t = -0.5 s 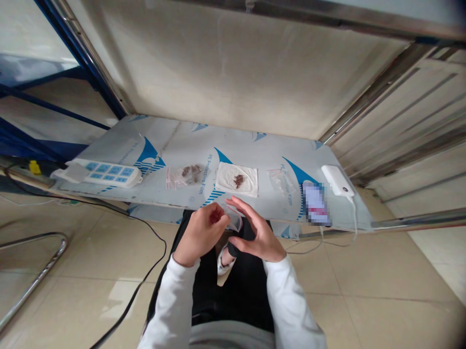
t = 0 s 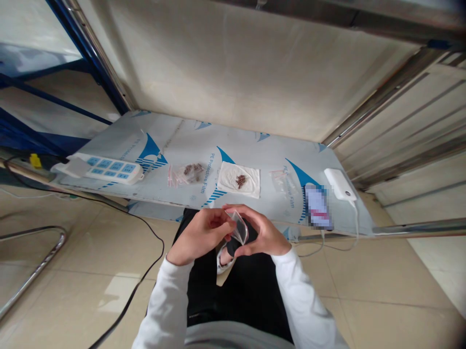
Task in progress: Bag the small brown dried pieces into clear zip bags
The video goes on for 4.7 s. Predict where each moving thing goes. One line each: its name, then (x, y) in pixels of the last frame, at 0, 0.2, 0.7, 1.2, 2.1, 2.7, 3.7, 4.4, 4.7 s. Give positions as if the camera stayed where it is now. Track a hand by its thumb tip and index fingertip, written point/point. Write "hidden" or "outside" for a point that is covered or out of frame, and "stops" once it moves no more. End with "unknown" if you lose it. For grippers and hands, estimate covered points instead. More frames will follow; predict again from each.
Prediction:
small clear zip bag: (237, 226) (238, 226) (237, 215) (244, 176) (280, 177) (279, 182) stops
small clear zip bag: hidden hidden hidden hidden hidden (178, 174) (236, 207) (246, 217) (244, 230)
left hand: (238, 223)/(236, 230) (237, 221)/(233, 230) (219, 207)/(214, 214) (199, 197)/(198, 208) (191, 199)/(190, 211) (190, 205)/(194, 212) (233, 203)/(230, 208) (241, 220)/(233, 229) (240, 219)/(234, 223)
right hand: (235, 258)/(228, 212) (233, 246)/(232, 215) (239, 222)/(236, 207) (252, 180)/(248, 173) (276, 173)/(285, 170) (182, 176)/(183, 169) (237, 213)/(237, 201) (252, 218)/(250, 228) (249, 228)/(244, 201)

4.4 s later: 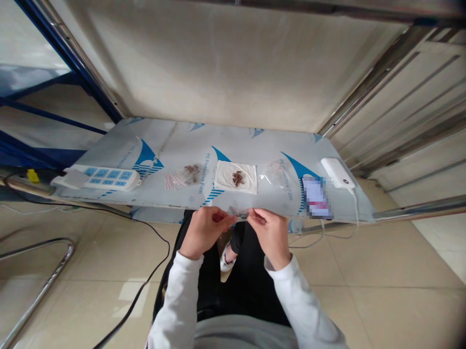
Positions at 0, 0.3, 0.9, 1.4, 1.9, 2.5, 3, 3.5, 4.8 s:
small clear zip bag: (239, 213) (237, 226) (236, 208) (239, 175) (239, 173) (278, 178) stops
small clear zip bag: hidden hidden hidden hidden hidden hidden hidden (178, 181) (183, 164)
left hand: (237, 217)/(230, 226) (235, 216)/(230, 221) (223, 200)/(224, 210) (203, 196)/(205, 205) (197, 197)/(201, 206) (202, 199)/(204, 209) (194, 200)/(199, 208) (173, 201)/(181, 209) (191, 198)/(194, 203)
right hand: (248, 214)/(247, 225) (244, 224)/(238, 198) (234, 216)/(234, 196) (243, 178)/(239, 172) (244, 173)/(240, 163) (269, 174)/(275, 167) (268, 168)/(272, 160) (177, 181)/(181, 177) (185, 164)/(186, 168)

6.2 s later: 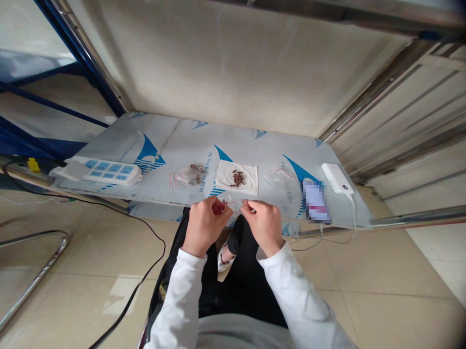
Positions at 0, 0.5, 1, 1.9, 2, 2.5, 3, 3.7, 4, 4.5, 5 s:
small clear zip bag: (234, 204) (231, 209) (233, 203) (235, 173) (235, 172) (235, 171) (261, 165) (275, 181) (276, 177) stops
left hand: (226, 209)/(224, 213) (226, 204)/(228, 212) (223, 195)/(219, 203) (194, 191)/(196, 202) (197, 191)/(198, 202) (198, 192)/(200, 201) (190, 193)/(192, 202) (193, 195)/(195, 204) (190, 195)/(193, 203) (179, 198)/(182, 207) (186, 198)/(187, 206)
right hand: (246, 205)/(244, 215) (225, 228)/(232, 192) (232, 214)/(235, 192) (243, 172)/(239, 171) (244, 170)/(239, 171) (240, 167)/(237, 170) (261, 172)/(258, 159) (261, 180)/(269, 170) (263, 167)/(265, 157) (183, 179)/(185, 180) (187, 170)/(188, 174)

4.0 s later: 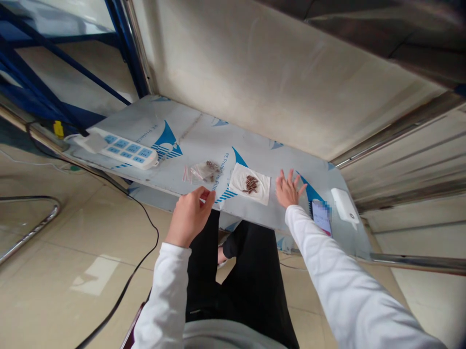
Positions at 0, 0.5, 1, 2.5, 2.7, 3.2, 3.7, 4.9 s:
small clear zip bag: hidden (201, 175) (203, 171) (248, 210) (248, 212) (251, 222) (259, 221) (261, 182)
left hand: (215, 194)/(213, 203) (201, 195)/(200, 204) (208, 196)/(206, 204) (252, 204)/(247, 205) (252, 204)/(248, 207) (251, 218)/(248, 221) (250, 214)/(249, 217) (225, 197)/(224, 199)
right hand: (278, 180)/(282, 170) (199, 174)/(200, 175) (206, 167)/(205, 171) (253, 217)/(248, 207) (252, 217)/(249, 209) (252, 221)/(251, 227) (268, 219)/(266, 219) (261, 187)/(262, 177)

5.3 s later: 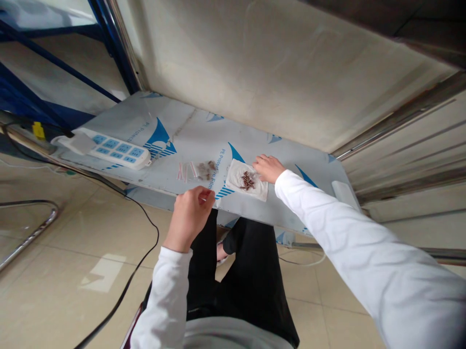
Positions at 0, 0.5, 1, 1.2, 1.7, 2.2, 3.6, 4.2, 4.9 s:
small clear zip bag: (254, 173) (258, 173) (289, 186) (284, 187) (283, 191) (288, 189) stops
small clear zip bag: hidden hidden hidden hidden hidden hidden (225, 184) (254, 202) (258, 202)
left hand: (214, 194)/(214, 198) (215, 196)/(215, 200) (215, 196)/(215, 200) (218, 197)/(216, 201) (202, 195)/(201, 200) (203, 195)/(203, 200) (229, 187)/(229, 187) (254, 204)/(248, 205) (255, 206)/(253, 210)
right hand: (261, 174)/(255, 170) (264, 171)/(260, 169) (282, 187)/(306, 170) (298, 172)/(312, 163) (265, 195)/(274, 186) (279, 183)/(292, 179) (228, 199)/(222, 189) (249, 212)/(244, 205) (253, 213)/(249, 208)

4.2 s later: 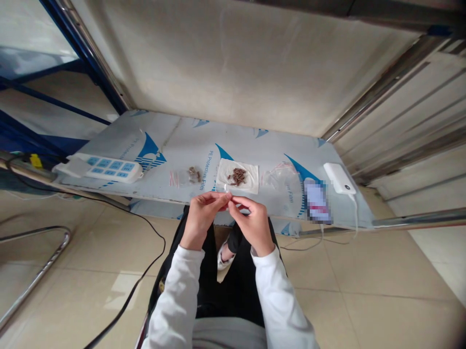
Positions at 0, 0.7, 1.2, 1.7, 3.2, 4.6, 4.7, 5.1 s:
small clear zip bag: (228, 193) (234, 193) (233, 199) (237, 204) (241, 172) (277, 175) stops
left hand: (232, 195)/(229, 198) (236, 198)/(236, 201) (234, 200)/(235, 203) (232, 202)/(232, 206) (197, 187)/(198, 192) (192, 189)/(194, 194) (190, 189)/(192, 194) (165, 193)/(170, 197)
right hand: (230, 204)/(225, 198) (236, 204)/(232, 201) (237, 201)/(232, 204) (243, 202)/(239, 209) (248, 175)/(242, 168) (263, 167)/(267, 156) (242, 165)/(245, 154) (168, 180)/(179, 175)

